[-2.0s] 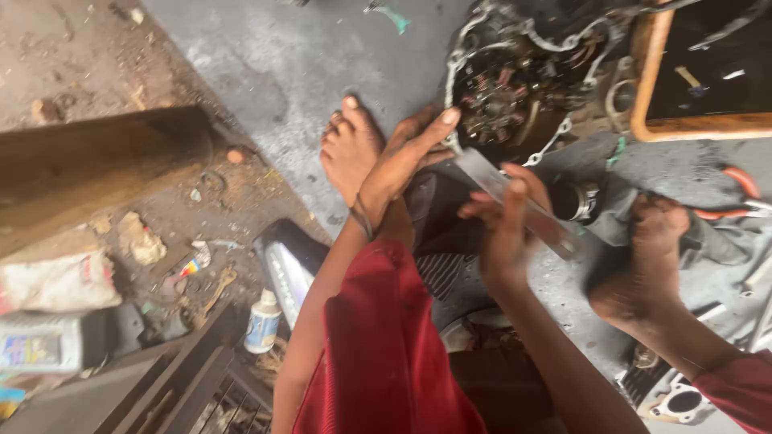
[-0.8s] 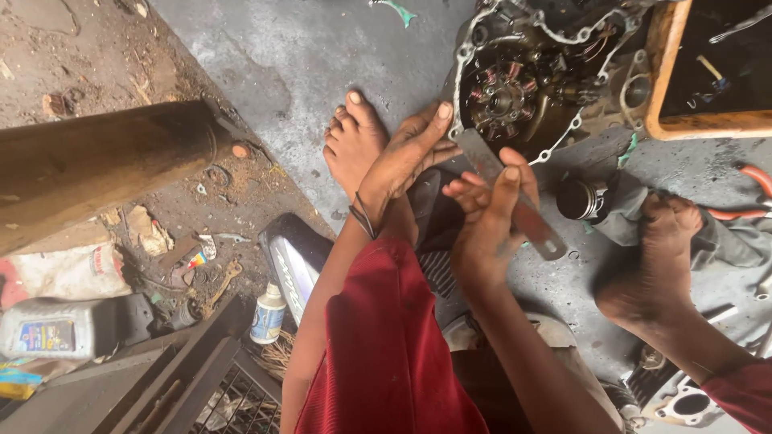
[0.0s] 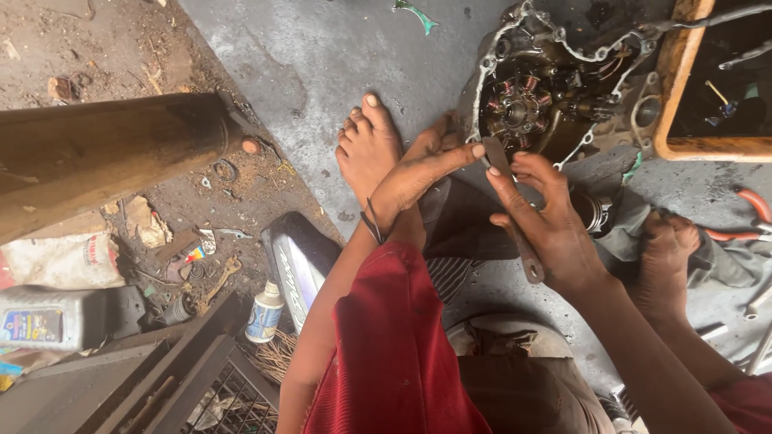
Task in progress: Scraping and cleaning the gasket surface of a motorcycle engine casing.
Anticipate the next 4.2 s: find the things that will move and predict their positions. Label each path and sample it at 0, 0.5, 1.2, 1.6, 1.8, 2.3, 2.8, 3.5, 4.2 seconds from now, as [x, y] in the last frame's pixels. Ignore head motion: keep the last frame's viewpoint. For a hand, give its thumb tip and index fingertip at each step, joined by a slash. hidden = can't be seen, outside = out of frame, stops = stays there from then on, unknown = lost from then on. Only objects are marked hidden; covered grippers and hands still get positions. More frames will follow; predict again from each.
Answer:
flat metal scraper blade: [513, 209] [495, 204] [487, 201] [477, 199] [472, 194] [478, 160] [482, 187] [477, 198] [469, 189]
left hand: [476, 147]/[455, 117] [472, 155]/[482, 128] [467, 157]/[474, 131] [471, 164]/[465, 121] [474, 164]/[463, 119] [483, 165]/[467, 121] [479, 165]/[464, 115] [478, 165]/[457, 115] [476, 161]/[455, 113]
right hand: [497, 222]/[489, 174] [481, 211]/[472, 167] [490, 202]/[470, 162] [480, 201]/[461, 160] [473, 193]/[459, 153] [482, 163]/[471, 115] [482, 185]/[464, 147] [477, 196]/[459, 158] [468, 186]/[454, 148]

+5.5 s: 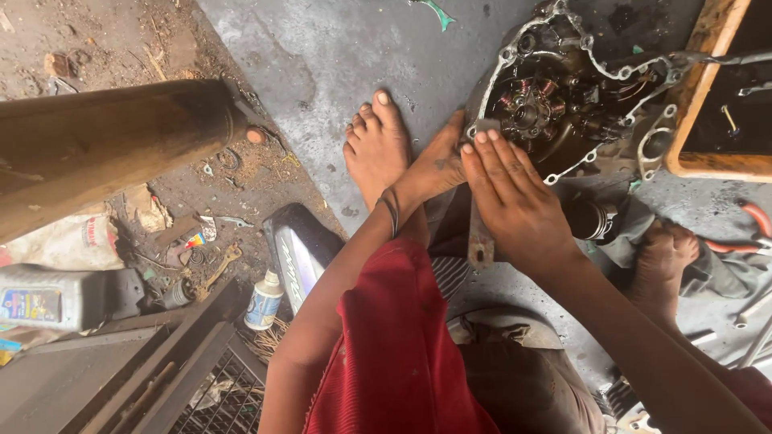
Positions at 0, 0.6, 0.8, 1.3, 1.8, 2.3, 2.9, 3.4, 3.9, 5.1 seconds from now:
flat metal scraper blade: [485, 194] [480, 191] [480, 184] [480, 195] [490, 148] [481, 179] [485, 153] [499, 112] [485, 175] [503, 152]
right hand: [483, 185]/[471, 146] [478, 181]/[468, 145] [478, 172]/[468, 139] [480, 179]/[465, 146] [490, 144]/[480, 97] [477, 162]/[472, 124] [487, 134]/[478, 94] [497, 108]/[492, 56] [482, 159]/[476, 126] [491, 136]/[487, 102]

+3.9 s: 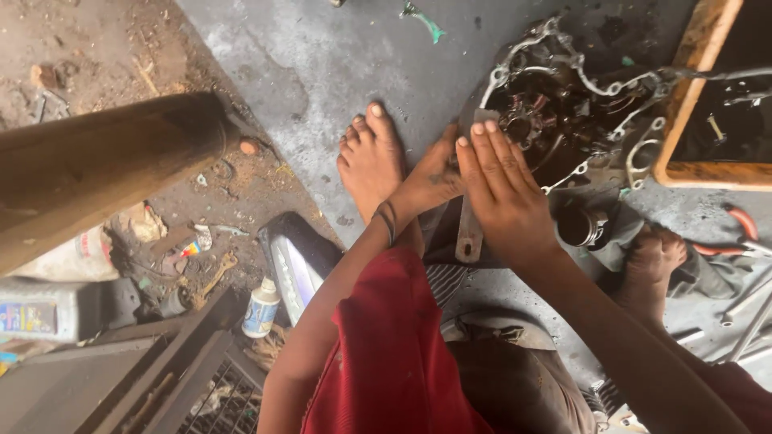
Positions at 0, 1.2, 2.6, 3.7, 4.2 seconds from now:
flat metal scraper blade: [476, 186] [493, 163] [484, 153] [481, 149] [477, 156]
right hand: [473, 170]/[465, 138] [481, 148]/[475, 116] [480, 149]/[468, 103] [481, 139]/[463, 98] [477, 145]/[460, 107]

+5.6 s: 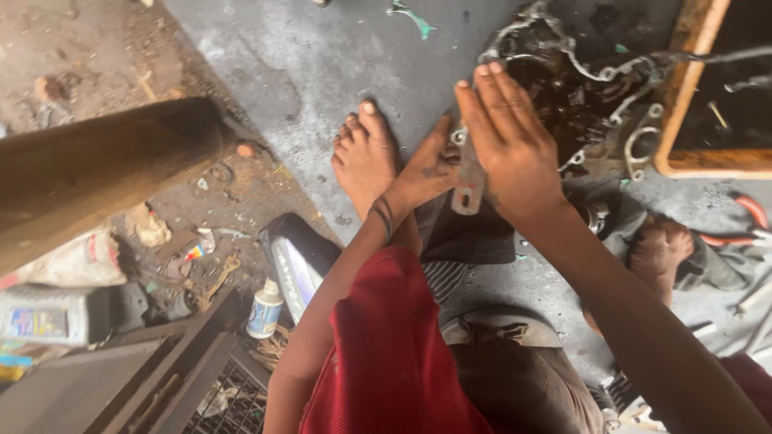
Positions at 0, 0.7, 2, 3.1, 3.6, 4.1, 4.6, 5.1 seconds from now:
flat metal scraper blade: [479, 137] [487, 179] [494, 157] [596, 139] [532, 153] [500, 141] [555, 66] [487, 162]
motorcycle engine casing with stator coil: [550, 95] [553, 108] [559, 108] [556, 112] [559, 116] [548, 111] [556, 117] [552, 124]
left hand: [472, 177]/[452, 113] [478, 178]/[459, 130] [483, 141]/[480, 89] [488, 74]/[457, 79] [510, 135]/[470, 114] [489, 132]/[462, 118] [504, 155]/[464, 125] [493, 144]/[458, 133]
right hand: [471, 120]/[463, 85] [474, 159]/[467, 129] [494, 131]/[478, 103] [614, 154]/[603, 138] [535, 142]/[508, 144] [501, 124]/[474, 134] [558, 57]/[523, 81] [492, 149]/[465, 162]

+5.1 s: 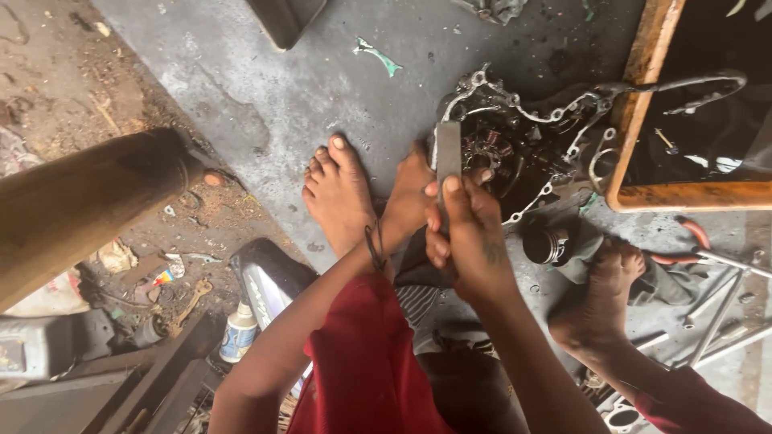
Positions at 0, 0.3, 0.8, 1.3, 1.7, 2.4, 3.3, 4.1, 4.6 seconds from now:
flat metal scraper blade: [450, 193] [442, 191] [449, 169] [448, 170] [455, 154] [484, 141] [635, 142] [625, 104] [663, 139]
motorcycle engine casing with stator coil: [516, 149] [516, 146] [518, 143] [518, 145] [515, 143] [516, 146] [506, 150] [500, 154] [530, 150]
left hand: [461, 167]/[429, 153] [462, 163]/[430, 158] [433, 149]/[432, 163] [437, 151]/[430, 164] [442, 159]/[433, 161] [475, 181]/[426, 158] [429, 105]/[412, 109] [423, 105]/[405, 108] [465, 98]/[425, 85]
right hand: [454, 181]/[430, 192] [445, 177]/[422, 190] [450, 158]/[426, 176] [452, 157]/[424, 173] [462, 136]/[437, 149] [494, 119]/[468, 134] [589, 141]/[625, 71] [591, 121]/[604, 38] [586, 136]/[599, 62]

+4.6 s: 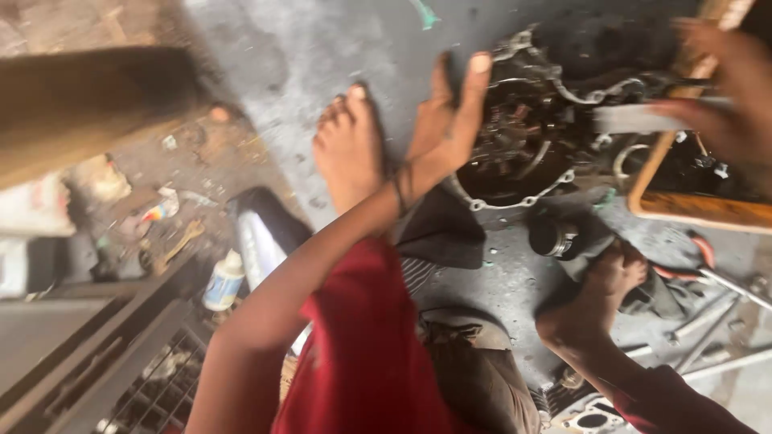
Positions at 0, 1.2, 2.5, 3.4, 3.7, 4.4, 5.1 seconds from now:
flat metal scraper blade: [669, 117] [598, 106] [609, 120] [602, 128] [599, 117] [584, 101] [577, 89]
motorcycle engine casing with stator coil: [537, 124] [504, 123] [504, 121] stops
left hand: [478, 63]/[434, 54] [441, 60]/[402, 64] [450, 58]/[405, 57] [453, 58]/[406, 56] [451, 56]/[410, 56] [442, 61]/[404, 59] [449, 57]/[401, 52]
right hand: [594, 113]/[613, 36] [566, 106]/[608, 34] [583, 136]/[580, 93] [582, 162]/[547, 110] [579, 160]/[553, 96] [576, 138]/[537, 87] [569, 124]/[535, 82]

